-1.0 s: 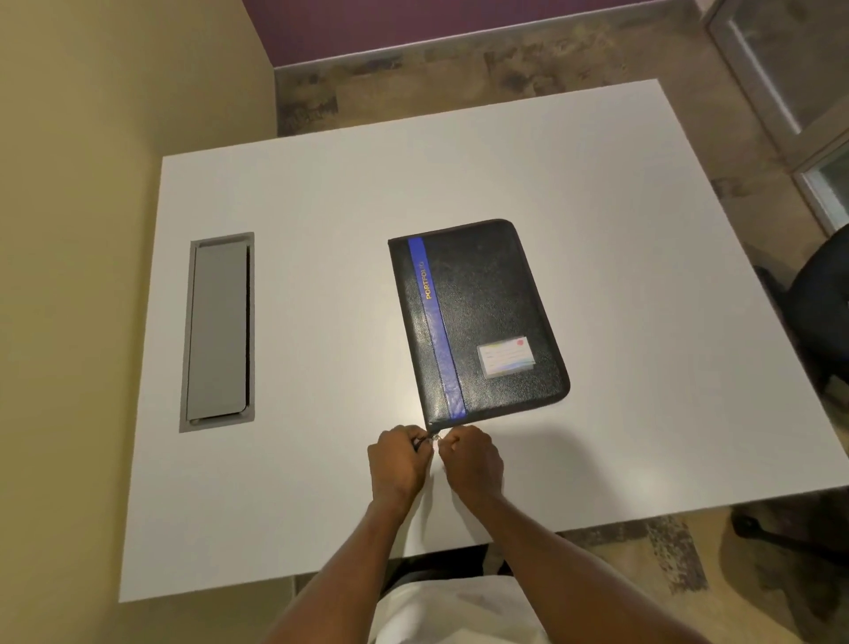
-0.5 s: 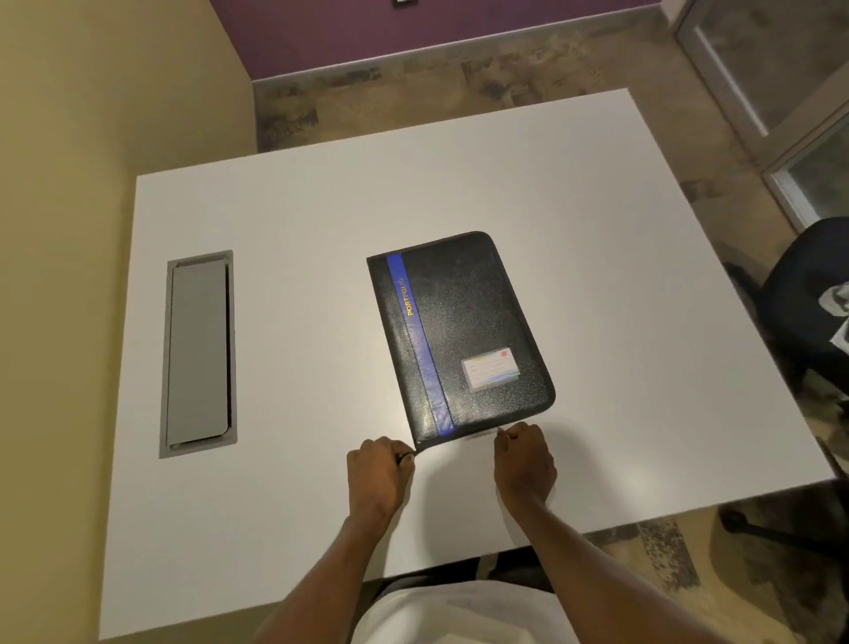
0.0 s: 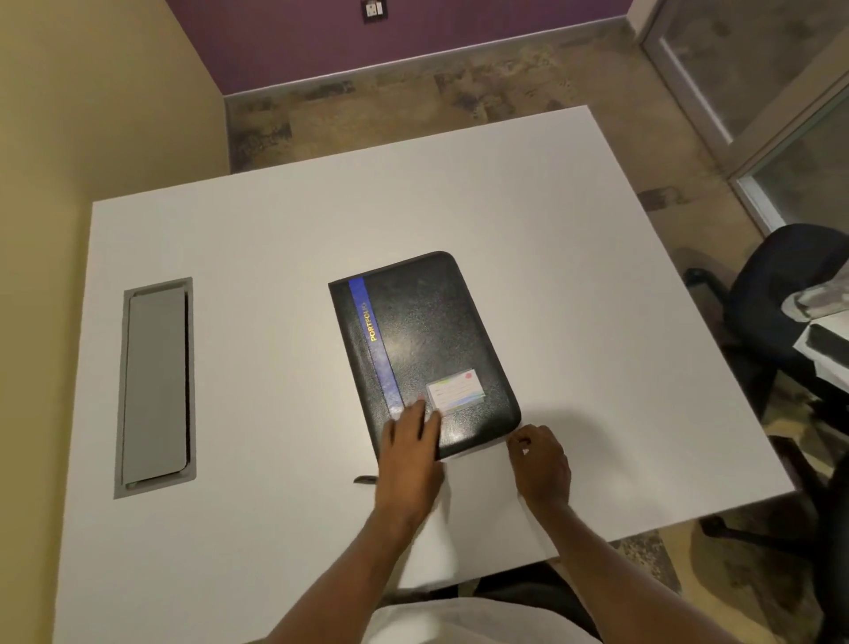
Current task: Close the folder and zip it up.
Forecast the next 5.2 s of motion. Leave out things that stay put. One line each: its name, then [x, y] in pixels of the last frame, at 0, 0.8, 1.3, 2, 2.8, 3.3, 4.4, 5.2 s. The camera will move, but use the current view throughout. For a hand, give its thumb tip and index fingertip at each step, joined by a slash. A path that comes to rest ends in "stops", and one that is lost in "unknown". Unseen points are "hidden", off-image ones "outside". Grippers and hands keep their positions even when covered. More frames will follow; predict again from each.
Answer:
left hand: [430, 464]/[436, 414] [500, 439]/[513, 391] [495, 432]/[512, 392] [512, 421]/[510, 380] [443, 255]/[432, 253] [445, 256]/[440, 255] unknown
right hand: [516, 441]/[512, 445] [530, 407]/[531, 413] [507, 341]/[510, 346] [478, 284]/[482, 286] [479, 278]/[483, 281] [461, 244]/[460, 248] [359, 263]/[359, 260] [436, 295]/[430, 264]

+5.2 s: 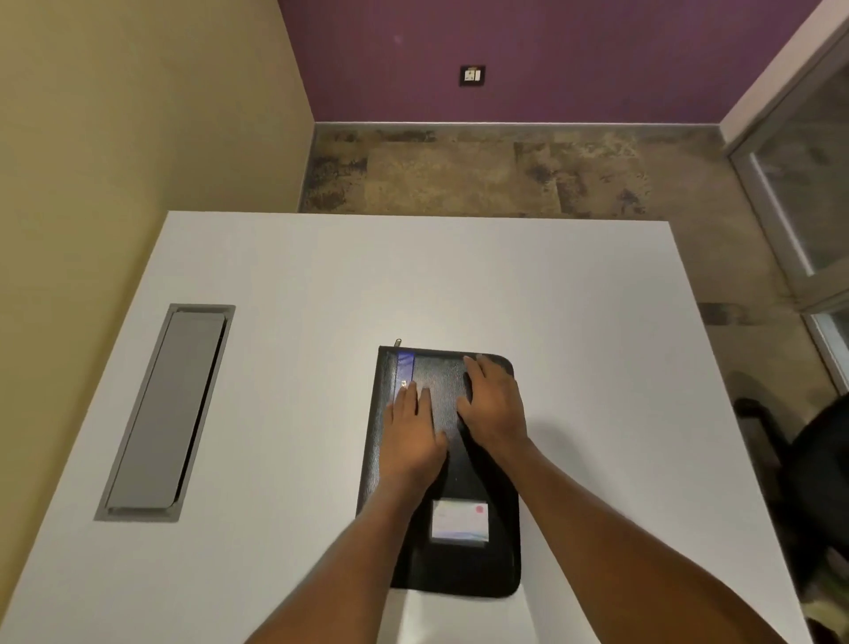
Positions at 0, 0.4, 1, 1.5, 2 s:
black zippered portfolio folder with blue stripe: [442, 463] [442, 466] [444, 471] [391, 405] [353, 323]
left hand: [441, 425]/[422, 385] [410, 487]/[378, 446] [397, 498]/[367, 479] [351, 428]/[317, 416] [317, 345]/[290, 334]
right hand: [469, 397]/[471, 361] [473, 485]/[493, 440] [486, 507]/[509, 493] [438, 429]/[463, 407] [392, 347]/[417, 328]

